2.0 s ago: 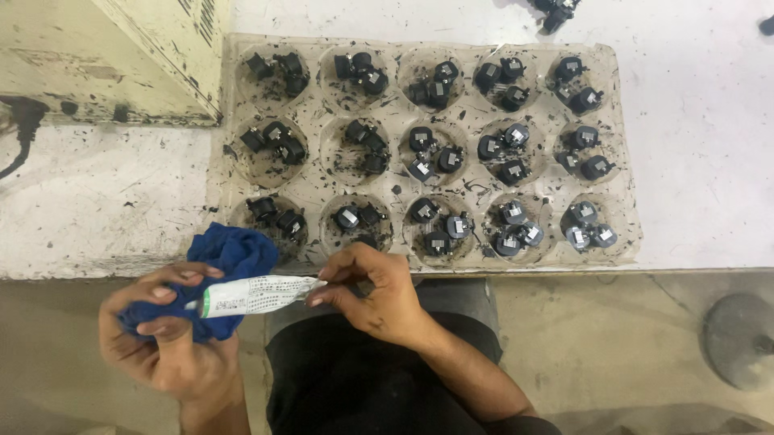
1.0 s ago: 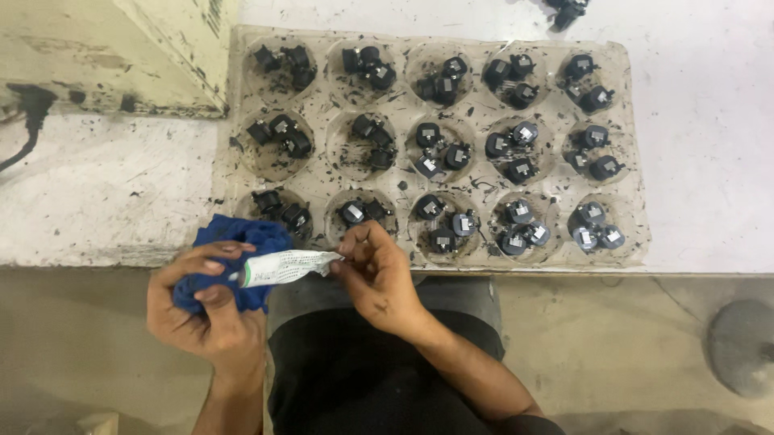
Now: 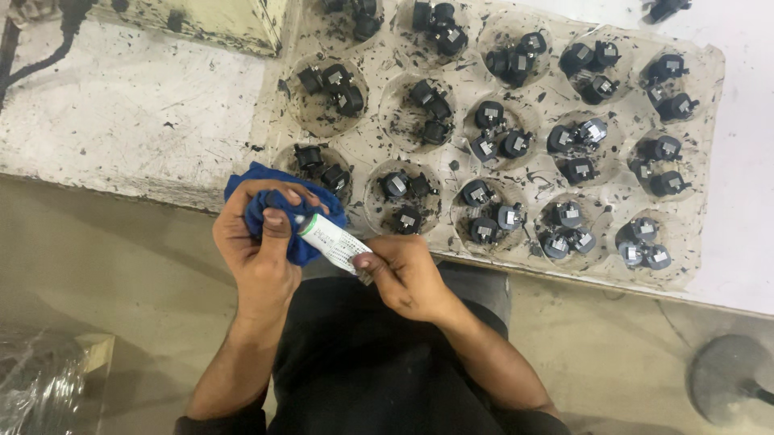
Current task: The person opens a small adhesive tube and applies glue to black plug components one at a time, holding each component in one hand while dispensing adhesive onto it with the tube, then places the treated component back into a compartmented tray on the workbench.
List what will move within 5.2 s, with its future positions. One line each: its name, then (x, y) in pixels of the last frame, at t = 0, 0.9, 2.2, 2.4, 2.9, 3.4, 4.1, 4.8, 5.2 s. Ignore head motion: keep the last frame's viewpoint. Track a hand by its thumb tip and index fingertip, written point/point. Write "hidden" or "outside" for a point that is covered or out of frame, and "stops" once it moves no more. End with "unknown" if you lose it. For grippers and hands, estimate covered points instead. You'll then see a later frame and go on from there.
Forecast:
white adhesive tube: (335, 244) (346, 265) (373, 279) (377, 280) (344, 285) (348, 278) (357, 275) (368, 274) (367, 276)
blue cloth: (283, 210) (288, 218) (301, 225) (301, 226) (295, 231) (300, 239) stops
left hand: (276, 212)/(291, 200) (296, 231)/(313, 220) (326, 254)/(343, 241) (327, 258)/(344, 242) (262, 229)/(290, 223) (277, 229)/(311, 224) (299, 253)/(323, 238) (320, 254)/(337, 238) (312, 254)/(331, 240)
right hand: (356, 256)/(360, 264) (359, 272)/(359, 285) (382, 294)/(375, 304) (373, 306)/(373, 305) (394, 326)/(391, 320) (386, 319)/(382, 321) (391, 297)/(396, 266) (382, 296)/(371, 294) (405, 293)/(382, 300)

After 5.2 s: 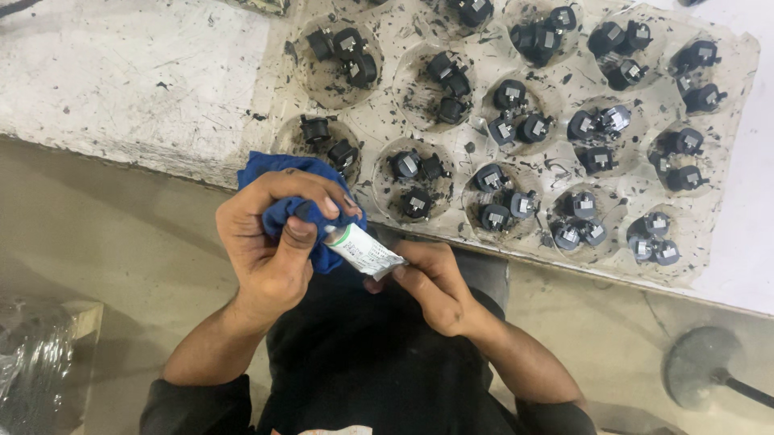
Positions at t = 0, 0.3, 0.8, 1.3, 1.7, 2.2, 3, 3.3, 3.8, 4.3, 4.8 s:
white adhesive tube: (363, 251) (368, 252) (368, 263) (363, 259) (369, 261) (371, 253) (384, 279) (375, 266) (382, 265) (384, 244) (375, 231)
blue cloth: (298, 205) (301, 203) (308, 204) (310, 206) (312, 213) (307, 207) (321, 202) (309, 216) (298, 217) (299, 212) (297, 205)
left hand: (306, 224)/(326, 210) (321, 231)/(339, 216) (309, 197)/(337, 194) (315, 201)/(342, 199) (345, 216)/(360, 209) (337, 207)/(350, 202) (352, 191)/(370, 192) (320, 222)/(341, 208) (324, 264)/(327, 239) (330, 233)/(335, 214) (320, 212)/(309, 207)
right hand: (401, 270)/(377, 277) (397, 264)/(377, 270) (398, 309)/(381, 307) (372, 298)/(372, 297) (369, 284)/(409, 281) (387, 279)/(410, 276) (375, 347)/(367, 316) (370, 318)/(375, 293) (399, 293)/(384, 241) (403, 254)/(390, 228) (381, 248)/(392, 217)

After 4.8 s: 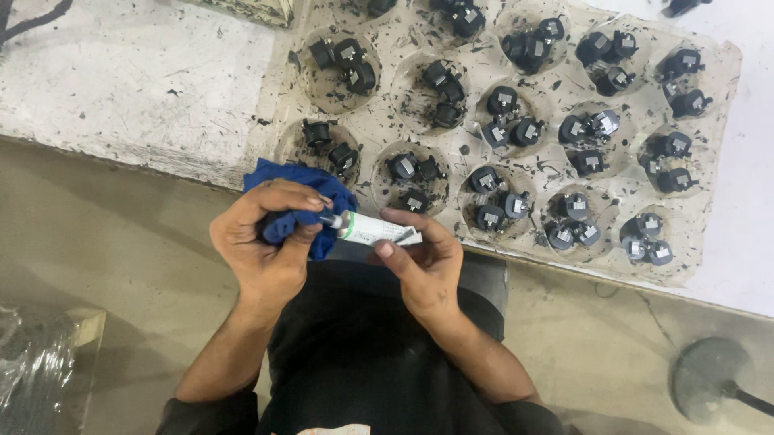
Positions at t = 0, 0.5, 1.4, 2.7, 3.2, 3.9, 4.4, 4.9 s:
white adhesive tube: (374, 231) (365, 242) (452, 226) (589, 277) (599, 291) (613, 289) (570, 289) (571, 345)
blue cloth: (299, 205) (292, 209) (134, 98) (226, 48) stops
black plug component: (593, 47) (593, 47) (593, 47) (593, 47) (573, 68) (544, 99) (467, 240) (496, 246)
left hand: (321, 211)/(310, 205) (292, 215)/(267, 201) (72, 19)/outside (488, 62)/(505, 7) (569, 43)/(570, 16) (523, 119)/(532, 80) (470, 265)/(477, 218) (493, 264)/(508, 219)
right hand: (380, 248)/(391, 218) (376, 257)/(389, 232) (471, 237)/(462, 207) (601, 297)/(612, 271) (611, 310)/(622, 284) (624, 309)/(636, 281) (582, 309)/(602, 296) (573, 362)/(621, 372)

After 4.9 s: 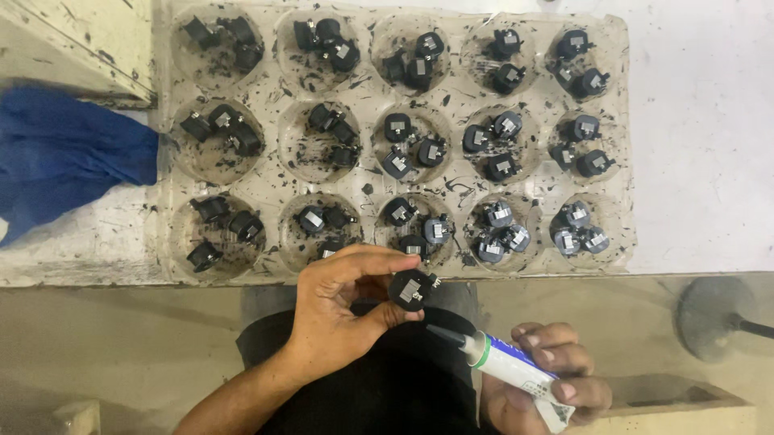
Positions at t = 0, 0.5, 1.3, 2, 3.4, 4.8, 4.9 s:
white adhesive tube: (513, 369) (500, 357) (492, 361) (492, 361) (496, 356) (557, 358) (554, 358)
black plug component: (411, 290) (405, 291) (409, 295) (407, 292) (421, 305) (463, 79) (465, 67)
left hand: (414, 307)/(415, 261) (410, 307)/(411, 262) (411, 318)/(414, 268) (410, 315)/(411, 265) (411, 321)/(423, 284) (460, 100)/(456, 62) (463, 89)/(455, 53)
right hand: (517, 387)/(564, 387) (510, 371)/(550, 375) (491, 385)/(536, 385) (501, 386)/(535, 388) (501, 366)/(538, 384) (568, 380)/(606, 389) (565, 379)/(604, 388)

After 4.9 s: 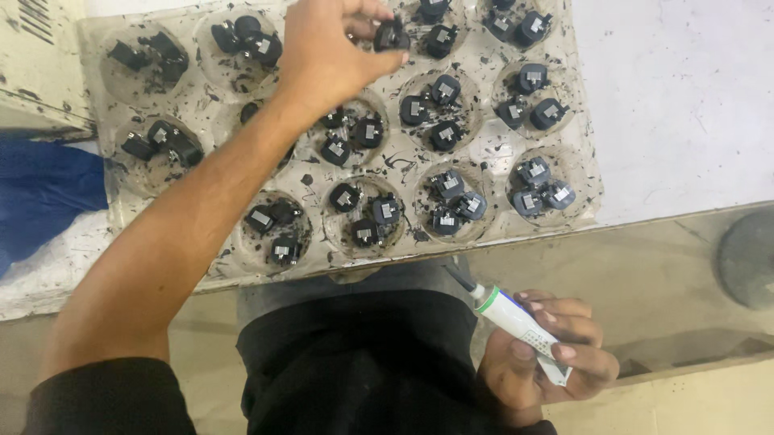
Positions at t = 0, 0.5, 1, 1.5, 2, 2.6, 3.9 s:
white adhesive tube: (516, 323) (514, 313) (499, 309) (496, 303) (485, 303) (459, 329) (451, 335)
black plug component: (433, 7) (433, 7) (426, 17) (418, 27) (323, 276) (352, 273) (356, 273)
left hand: (400, 61)/(384, 25) (423, 41)/outside (458, 8)/outside (428, 49)/(418, 19) (343, 304)/(326, 241) (366, 290)/(355, 244) (371, 298)/(363, 248)
right hand: (527, 342)/(570, 347) (526, 332)/(562, 330) (507, 323)/(541, 322) (507, 319)/(543, 313) (484, 321)/(525, 312) (463, 343)/(508, 348) (461, 342)/(489, 357)

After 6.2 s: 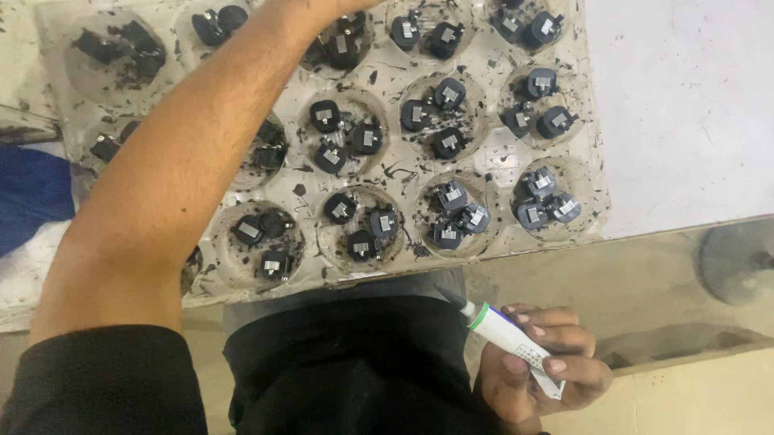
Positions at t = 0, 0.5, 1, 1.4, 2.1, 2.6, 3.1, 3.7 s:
white adhesive tube: (509, 338) (504, 328) (506, 326) (492, 329) (453, 333) (450, 333) (442, 342) (444, 345)
black plug component: (314, 53) (314, 53) (314, 53) (309, 122) (297, 259) (332, 287) (339, 292) (342, 293)
right hand: (520, 354)/(565, 359) (514, 344)/(553, 348) (515, 341)/(556, 344) (505, 347)/(544, 346) (465, 353)/(505, 345) (450, 337)/(496, 343) (442, 352)/(484, 360) (443, 355)/(486, 365)

